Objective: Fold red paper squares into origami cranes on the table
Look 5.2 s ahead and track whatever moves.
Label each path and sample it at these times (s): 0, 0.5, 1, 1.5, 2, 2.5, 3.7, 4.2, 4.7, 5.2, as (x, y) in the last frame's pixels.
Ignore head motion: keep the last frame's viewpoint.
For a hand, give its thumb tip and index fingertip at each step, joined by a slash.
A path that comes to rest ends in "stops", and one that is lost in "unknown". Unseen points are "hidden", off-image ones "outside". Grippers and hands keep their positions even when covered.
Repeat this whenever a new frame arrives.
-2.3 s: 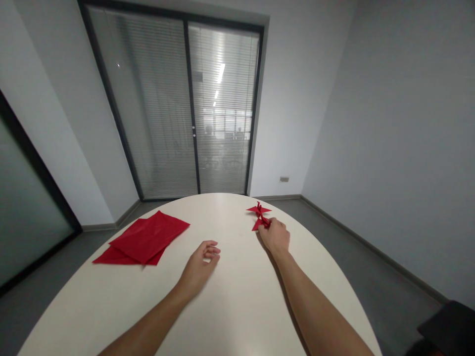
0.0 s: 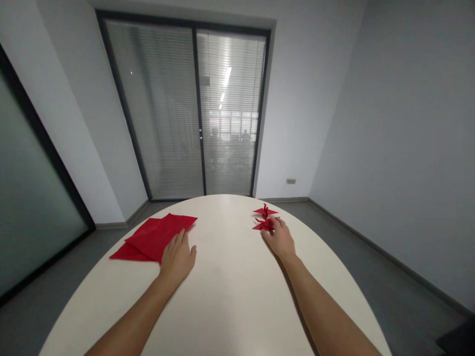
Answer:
red paper square: (162, 237) (164, 236) (165, 236) (165, 235) (165, 235) (165, 235) (193, 237) (209, 239) (217, 253) (227, 266)
left hand: (192, 245)/(186, 233) (193, 246)/(188, 233) (193, 248)/(190, 235) (193, 248)/(190, 237) (194, 248)/(190, 238) (193, 249)/(190, 238) (203, 252)/(209, 253) (213, 256)/(218, 256) (219, 271)/(218, 246) (217, 266)/(220, 247)
right hand: (264, 229)/(270, 219) (273, 222)/(276, 225) (276, 223)/(275, 226) (277, 228)/(274, 230) (268, 222)/(276, 222) (272, 226)/(276, 221) (257, 232)/(255, 227) (237, 259)/(227, 253) (231, 246)/(234, 257) (222, 260)/(221, 243)

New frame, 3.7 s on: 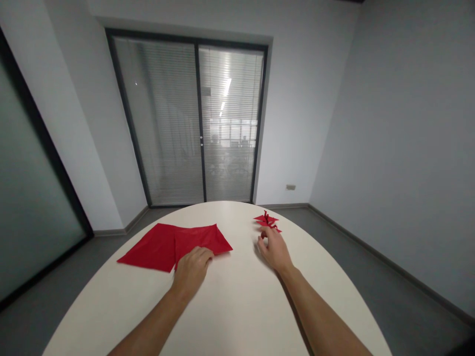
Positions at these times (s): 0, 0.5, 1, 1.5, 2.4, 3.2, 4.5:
red paper square: (200, 243) (215, 245) (224, 260) (233, 273) (236, 267) (236, 267) (228, 259)
left hand: (208, 258)/(213, 259) (218, 262)/(223, 262) (224, 277)/(222, 252) (222, 272)/(224, 253) (229, 272)/(230, 253) (228, 268)/(228, 251) (219, 263)/(220, 249)
right hand: (260, 238)/(258, 233) (241, 265)/(231, 259) (236, 252)/(238, 264) (226, 266)/(225, 249) (234, 258)/(233, 243) (232, 263)/(231, 246) (227, 274)/(227, 251)

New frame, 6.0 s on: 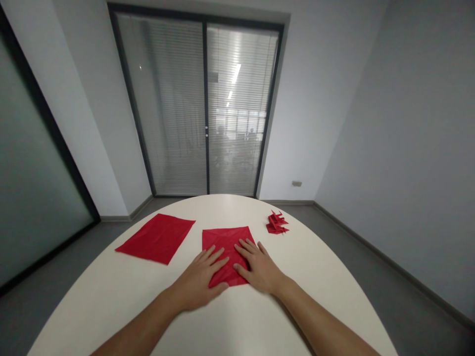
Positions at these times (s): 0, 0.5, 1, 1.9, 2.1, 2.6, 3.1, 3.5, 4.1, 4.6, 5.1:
red paper square: (229, 254) (226, 250) (227, 248) (226, 244) stops
right hand: (235, 266)/(235, 245) (231, 261)/(233, 241) (230, 262)/(227, 245) (231, 265)/(227, 249) (235, 272)/(229, 251) (248, 251)/(244, 253) (246, 241)/(246, 244) (246, 238)/(245, 240) (248, 239)/(248, 226) (248, 238)/(248, 223) (247, 238)/(248, 222)

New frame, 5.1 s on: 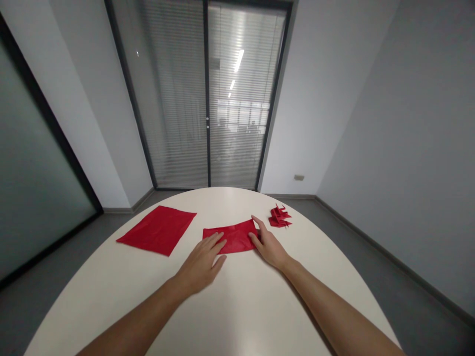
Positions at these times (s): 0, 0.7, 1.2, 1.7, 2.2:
red paper square: (229, 237) (239, 252) (237, 250) (237, 248) (234, 243)
right hand: (250, 233)/(251, 217) (235, 260)/(233, 236) (235, 260)/(231, 237) (242, 250)/(241, 229) (243, 253)/(243, 231)

